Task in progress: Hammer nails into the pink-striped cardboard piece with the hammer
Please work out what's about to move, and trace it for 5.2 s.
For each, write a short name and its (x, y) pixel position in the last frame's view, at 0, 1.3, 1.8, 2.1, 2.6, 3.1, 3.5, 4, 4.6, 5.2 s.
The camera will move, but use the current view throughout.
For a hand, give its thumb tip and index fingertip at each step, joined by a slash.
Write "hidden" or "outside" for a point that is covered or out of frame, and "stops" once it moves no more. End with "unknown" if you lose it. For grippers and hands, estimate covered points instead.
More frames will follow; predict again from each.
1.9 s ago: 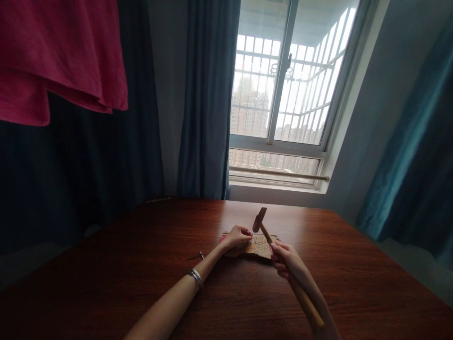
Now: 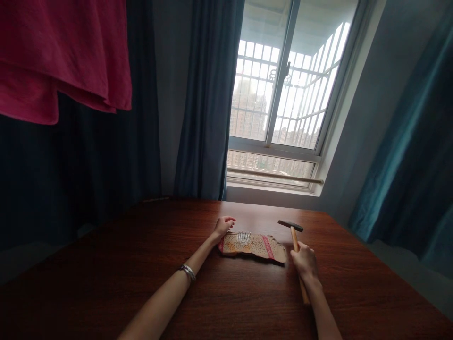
wooden-handled hammer: (297, 255) (297, 254) (301, 264) stops
metal nail: (191, 256) (191, 256) (206, 248) (214, 244) (229, 236) (256, 247) (260, 241) (255, 230) (251, 236) (252, 236)
left hand: (233, 222)/(236, 221) (201, 240)/(198, 236) unknown
right hand: (295, 251)/(293, 248) (297, 255)/(297, 253) (294, 251)/(294, 242) (292, 251)/(291, 246) (268, 244)/(263, 241) (257, 248)/(253, 247) (261, 241)/(259, 240) (256, 230)/(255, 230) (255, 235)/(252, 234) (254, 237)/(251, 237)

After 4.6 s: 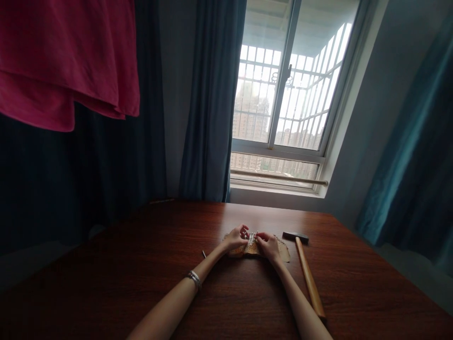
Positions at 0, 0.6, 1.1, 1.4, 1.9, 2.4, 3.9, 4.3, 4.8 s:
wooden-handled hammer: (305, 266) (305, 266) (305, 266) (305, 266) (305, 266) (304, 264) (279, 252) stops
left hand: (247, 242)/(249, 231) (252, 241)/(252, 234) (254, 238)/(255, 235) stops
right hand: (258, 237)/(255, 236) (257, 238)/(254, 239) (257, 239)/(253, 241) (257, 239)/(254, 241) (260, 239)/(257, 237) (298, 259)/(305, 258) (282, 252)/(279, 257) (282, 252)/(281, 259) (282, 252)/(282, 260)

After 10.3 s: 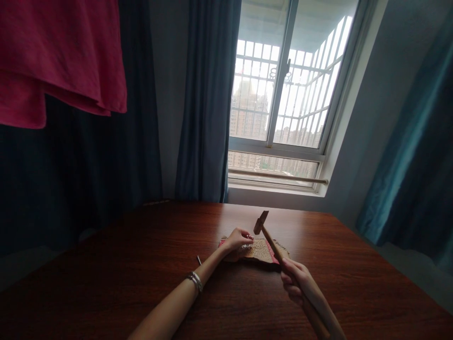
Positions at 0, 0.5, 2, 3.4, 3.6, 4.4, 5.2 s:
wooden-handled hammer: (280, 260) (278, 261) (304, 266) (310, 276) stops
metal nail: (198, 260) (198, 260) (198, 260) (198, 260) (198, 260) hidden (254, 236)
left hand: (253, 242)/(253, 241) (253, 242)/(252, 241) (245, 236)/(243, 228) (225, 245)/(222, 238) (203, 262)/(197, 257) unknown
right hand: (282, 258)/(280, 265) (281, 259)/(278, 266) (297, 267)/(297, 265) (307, 276)/(307, 269) (308, 276)/(308, 271) (307, 267)/(310, 254) (256, 238)/(253, 236)

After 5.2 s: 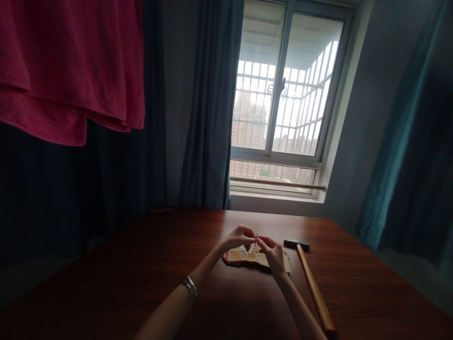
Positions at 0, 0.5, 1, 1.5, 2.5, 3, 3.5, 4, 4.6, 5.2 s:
left hand: (257, 241)/(256, 242) (255, 231)/(255, 230) (254, 241)/(255, 240) (253, 243)/(255, 241) (253, 244)/(255, 241) stops
right hand: (259, 239)/(256, 238) (264, 236)/(261, 236) (260, 241)/(257, 241) (260, 243)/(256, 243) (260, 245)/(256, 246) (260, 246)/(255, 248) (260, 245)/(256, 248) (260, 246)/(256, 249) (276, 247)/(274, 242) (314, 290)/(317, 299)

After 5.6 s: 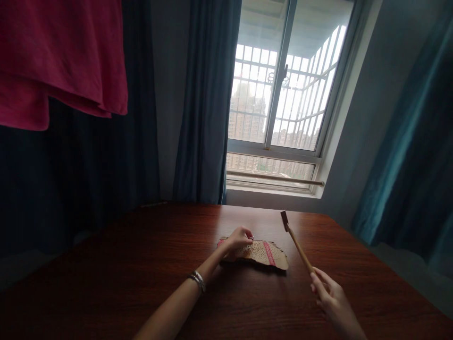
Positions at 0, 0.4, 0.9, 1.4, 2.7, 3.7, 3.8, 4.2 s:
wooden-handled hammer: (303, 255) (278, 257) (277, 258) (277, 262) (278, 259) (277, 264) (277, 264) (279, 260)
right hand: (312, 274)/(308, 270) (294, 278)/(284, 274) (290, 278)/(281, 273) (289, 282)/(281, 275) (290, 280)/(282, 274) (291, 283)/(281, 278) stops

